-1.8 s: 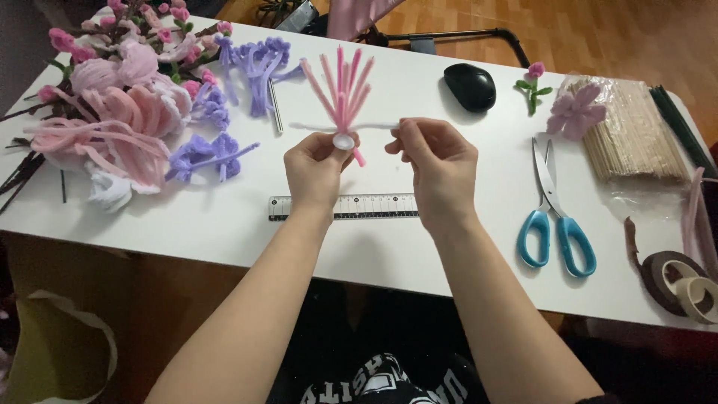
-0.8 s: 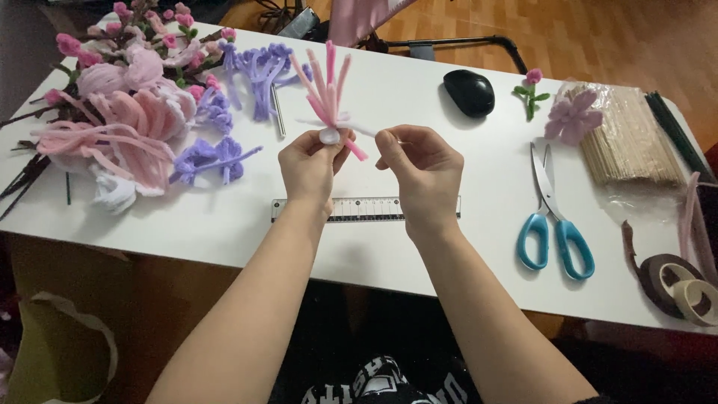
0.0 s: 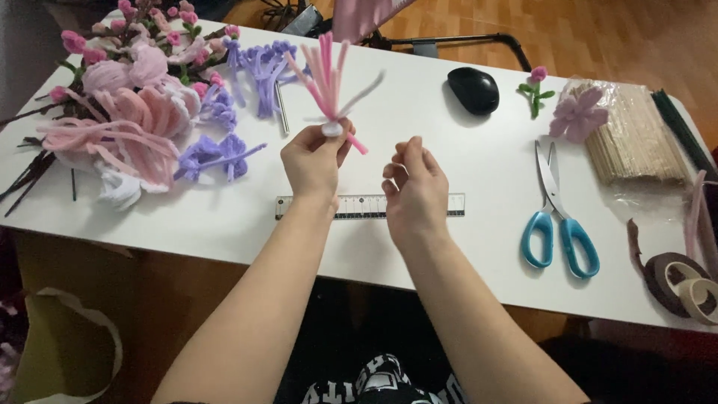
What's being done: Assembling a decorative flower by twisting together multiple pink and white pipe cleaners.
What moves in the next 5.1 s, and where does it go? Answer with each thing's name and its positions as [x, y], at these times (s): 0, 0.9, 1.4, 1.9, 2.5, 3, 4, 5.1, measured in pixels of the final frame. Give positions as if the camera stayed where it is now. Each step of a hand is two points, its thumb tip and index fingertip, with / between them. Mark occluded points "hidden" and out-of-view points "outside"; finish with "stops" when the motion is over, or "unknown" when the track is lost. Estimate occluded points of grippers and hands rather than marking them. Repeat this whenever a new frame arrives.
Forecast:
pink and white pipe cleaner flower: [331, 105] [326, 109] [325, 111] [335, 118] [323, 117] [318, 118] [364, 128] [349, 132]
left hand: [351, 119]/[345, 127] [335, 128]/[330, 128] [338, 127]/[332, 129] [342, 137]/[338, 138] [328, 134]/[323, 132] [328, 136]/[325, 137] [357, 138]/[370, 150] [333, 130]/[346, 152]
right hand: [417, 138]/[398, 146] [379, 127]/[377, 130] [413, 107]/[389, 116] [383, 96]/[385, 102] [376, 133]/[375, 132] [361, 112]/[365, 111] [404, 114]/[400, 123] [425, 116]/[405, 122]

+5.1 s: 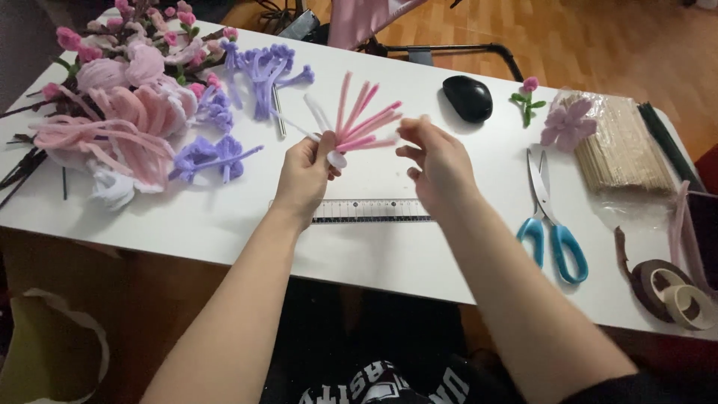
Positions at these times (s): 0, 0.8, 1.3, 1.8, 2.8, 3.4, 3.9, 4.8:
pink and white pipe cleaner flower: [346, 135] [345, 140] [345, 141] [335, 129] [337, 128] [337, 131] [321, 125] [321, 128]
left hand: [330, 132]/[342, 155] [333, 137]/[341, 160] [337, 138]/[344, 157] [319, 129]/[335, 145] [319, 128]/[337, 145] [320, 131]/[339, 147] [300, 124]/[319, 140] [302, 129]/[320, 144]
right hand: [420, 121]/[401, 126] [385, 144]/[386, 149] [400, 158]/[400, 162] [389, 150]/[390, 146] [384, 126]/[383, 135] [387, 127]/[381, 134] [365, 144]/[370, 150] [364, 136]/[365, 140]

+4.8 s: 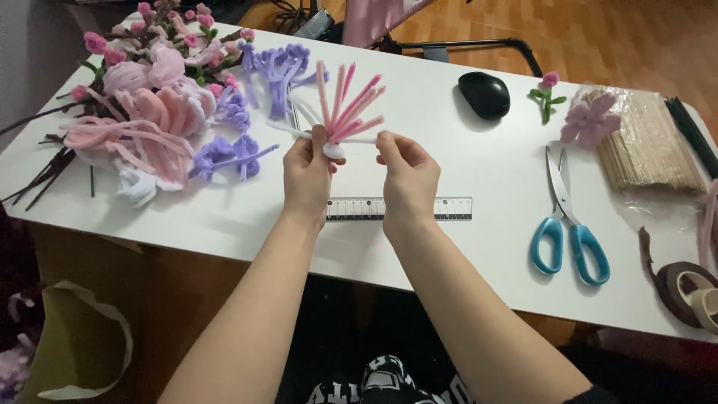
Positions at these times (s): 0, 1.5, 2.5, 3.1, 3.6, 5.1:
pink and white pipe cleaner flower: [337, 126] [352, 127] [339, 128] [342, 128] [337, 125] [344, 125]
left hand: [318, 127]/[336, 142] [334, 129]/[353, 144] [325, 131]/[341, 138] [326, 125]/[343, 131] [321, 125]/[341, 131] [327, 121]/[345, 130]
right hand: [380, 134]/[381, 137] [389, 128]/[386, 134] [367, 137]/[370, 141] [359, 158]/[365, 167] [362, 134]/[362, 146] [351, 147]/[352, 159]

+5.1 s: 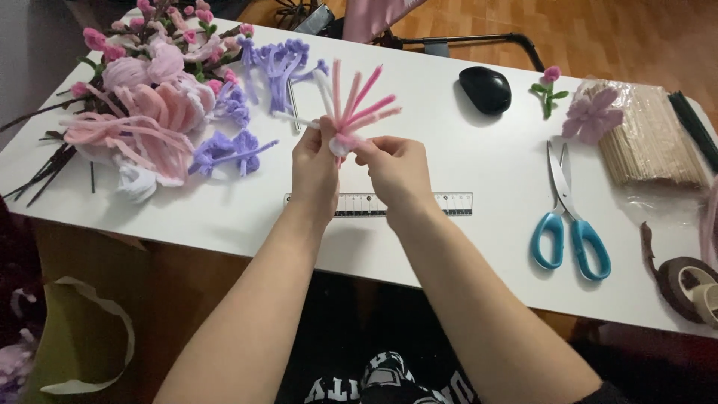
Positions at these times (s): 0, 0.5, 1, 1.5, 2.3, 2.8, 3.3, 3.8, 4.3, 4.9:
pink and white pipe cleaner flower: [344, 121] [342, 117] [342, 120] [338, 116] [368, 111] [411, 130] [409, 122] [392, 120] [394, 123] [405, 122]
left hand: [327, 117]/[345, 126] [323, 120]/[345, 126] [327, 119]/[349, 129] [331, 122]/[350, 124] [362, 119]/[364, 124] [358, 122]/[330, 94] [399, 147]/[381, 122] [390, 137]/[377, 127] [382, 149]/[369, 124] [377, 155]/[352, 138]
right hand: [351, 143]/[352, 156] [362, 133]/[364, 141] [351, 143]/[352, 157] [363, 152]/[360, 164] [359, 148]/[364, 135] [373, 142]/[376, 130] [401, 151]/[386, 142] [389, 146]/[383, 148] [382, 155]/[389, 135] [389, 149]/[401, 139]

